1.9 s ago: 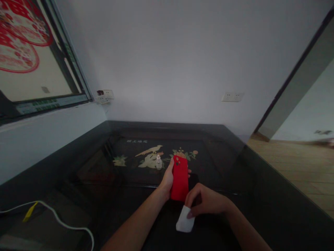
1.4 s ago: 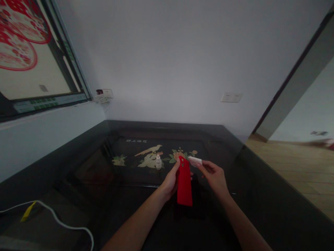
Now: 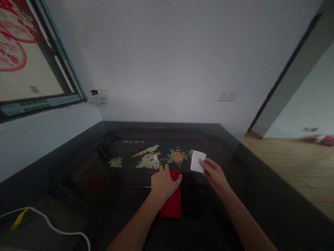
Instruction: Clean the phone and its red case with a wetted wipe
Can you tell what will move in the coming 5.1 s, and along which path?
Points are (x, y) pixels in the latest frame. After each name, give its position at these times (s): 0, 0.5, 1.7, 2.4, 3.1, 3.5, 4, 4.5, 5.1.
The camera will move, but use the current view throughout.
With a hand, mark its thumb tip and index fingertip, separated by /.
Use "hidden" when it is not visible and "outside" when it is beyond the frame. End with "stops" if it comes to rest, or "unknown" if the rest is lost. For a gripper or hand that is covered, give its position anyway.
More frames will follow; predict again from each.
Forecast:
black smartphone: (192, 195) (192, 195) (200, 200) (199, 192) (186, 190) (184, 189) (186, 189) (184, 188) (181, 186)
white wipe: (198, 161) (196, 163) (198, 162) (200, 160) (198, 163) (198, 161) (189, 164) (183, 202) (194, 162)
left hand: (181, 174)/(168, 170) (179, 175)/(169, 169) (203, 187)/(188, 176) (201, 186)/(185, 174) (195, 187)/(186, 173) (197, 187)/(185, 172) (182, 168)/(182, 172) unknown
right hand: (199, 161)/(198, 161) (197, 163)/(197, 162) (200, 161)/(199, 161) (201, 160)/(201, 160) (199, 163)/(197, 161) (200, 161)/(199, 161) (196, 166)/(192, 164) (188, 198)/(183, 196) (197, 163)/(198, 161)

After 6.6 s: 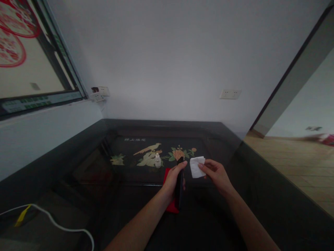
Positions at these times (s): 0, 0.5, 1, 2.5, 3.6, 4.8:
black smartphone: (180, 184) (182, 184) (180, 179) (185, 182) (182, 176) (186, 183)
white wipe: (197, 167) (196, 159) (182, 185) (191, 205) (189, 189) (197, 205)
left hand: (185, 162)/(186, 169) (179, 159)/(195, 167) (174, 157)/(188, 162) (182, 160)/(188, 164) (176, 158)/(182, 167) (176, 159)/(182, 166)
right hand: (199, 166)/(198, 164) (201, 161)/(200, 159) (188, 189)/(182, 186) (192, 206)/(189, 203) (198, 199)/(188, 195) (206, 216)/(195, 211)

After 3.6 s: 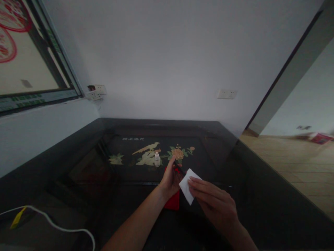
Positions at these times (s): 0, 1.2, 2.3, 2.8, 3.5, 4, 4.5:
red phone case: (172, 197) (172, 197) (172, 197) (172, 197) (169, 191) (173, 185) (179, 172)
black smartphone: (181, 174) (186, 180) (185, 186) (185, 191) (194, 175) (195, 174) (190, 177)
white wipe: (189, 186) (197, 201) (218, 191) (218, 194) stops
left hand: (175, 157)/(181, 165) (175, 158)/(181, 164) (181, 159)/(185, 167) (188, 164)/(186, 169) (175, 160)/(170, 167) (167, 171)/(165, 173) (181, 164)/(180, 168)
right hand: (198, 195)/(188, 192) (205, 212)/(195, 207) (217, 193)/(215, 185) (184, 183)/(187, 191) (192, 165)/(193, 168) (192, 164)/(194, 169) (188, 169)/(191, 177)

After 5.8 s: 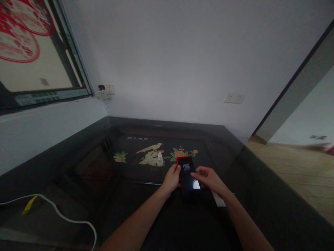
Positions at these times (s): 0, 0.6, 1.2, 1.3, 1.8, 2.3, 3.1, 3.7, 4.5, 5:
red phone case: (182, 178) (183, 177) (182, 173) (183, 172) (183, 174) (183, 181) (186, 166) (196, 176) (195, 175) (193, 180)
black smartphone: (189, 178) (189, 173) (185, 172) (185, 172) (184, 174) (184, 181) (186, 165) (196, 175) (195, 174) (193, 180)
left hand: (180, 165)/(183, 167) (180, 164)/(182, 167) (178, 163)/(180, 166) (177, 163)/(180, 165) (178, 158)/(179, 159) (180, 158)/(179, 158) (189, 170)/(184, 163) (194, 195)/(191, 183) (194, 190)/(189, 189) (186, 168)/(184, 176)
right hand: (191, 173)/(195, 176) (193, 168)/(193, 167) (192, 179)/(186, 177) (192, 179)/(186, 177) (192, 182)/(185, 178) (193, 191)/(183, 183) (192, 178)/(186, 172) (196, 167)/(192, 168) (196, 167)/(194, 167) (193, 171)/(190, 169)

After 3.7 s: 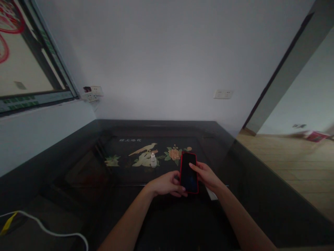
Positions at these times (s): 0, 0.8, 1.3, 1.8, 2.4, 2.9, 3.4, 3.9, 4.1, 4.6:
red phone case: (189, 173) (188, 172) (186, 178) (183, 187) (185, 189) stops
black smartphone: (189, 172) (188, 171) (186, 177) (183, 186) (185, 189) stops
left hand: (188, 191)/(185, 180) (188, 187)/(183, 186) (180, 166)/(178, 174) (175, 164)/(179, 167) (182, 172)/(176, 169) (183, 174)/(178, 171) (182, 175)/(178, 171) (179, 171)/(175, 170) (173, 169)/(172, 169) (171, 168)/(169, 169)
right hand: (189, 164)/(186, 166) (189, 164)/(187, 165) (186, 168)/(183, 167) (181, 176)/(178, 175) (187, 169)/(185, 170) (188, 169)/(186, 170) (188, 169)/(186, 171) (188, 169)/(187, 170) (188, 168)/(187, 171) (189, 166)/(188, 168)

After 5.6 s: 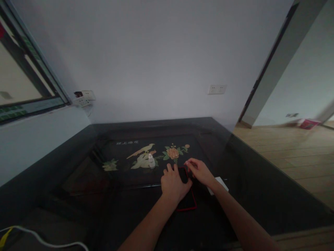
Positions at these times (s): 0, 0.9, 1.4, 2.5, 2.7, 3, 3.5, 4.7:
red phone case: (185, 190) (179, 191) (179, 190) (179, 185) (181, 183) (181, 182) (179, 184) (181, 178)
black smartphone: (185, 189) (179, 190) (179, 190) (179, 185) (181, 183) (181, 181) (179, 184) (181, 177)
left hand: (190, 178)/(177, 170) (185, 181)/(172, 169) (185, 179)/(171, 168) (186, 177)/(173, 161) (186, 175)/(175, 160) (176, 164)/(175, 163) (189, 180)/(174, 160) (171, 161)/(174, 157)
right hand: (186, 162)/(185, 166) (184, 163)/(184, 168) (184, 165)/(184, 169) (179, 169)/(178, 174) (180, 168)/(179, 171) (181, 167)/(180, 171) (179, 169)/(177, 172) (180, 169)/(177, 170)

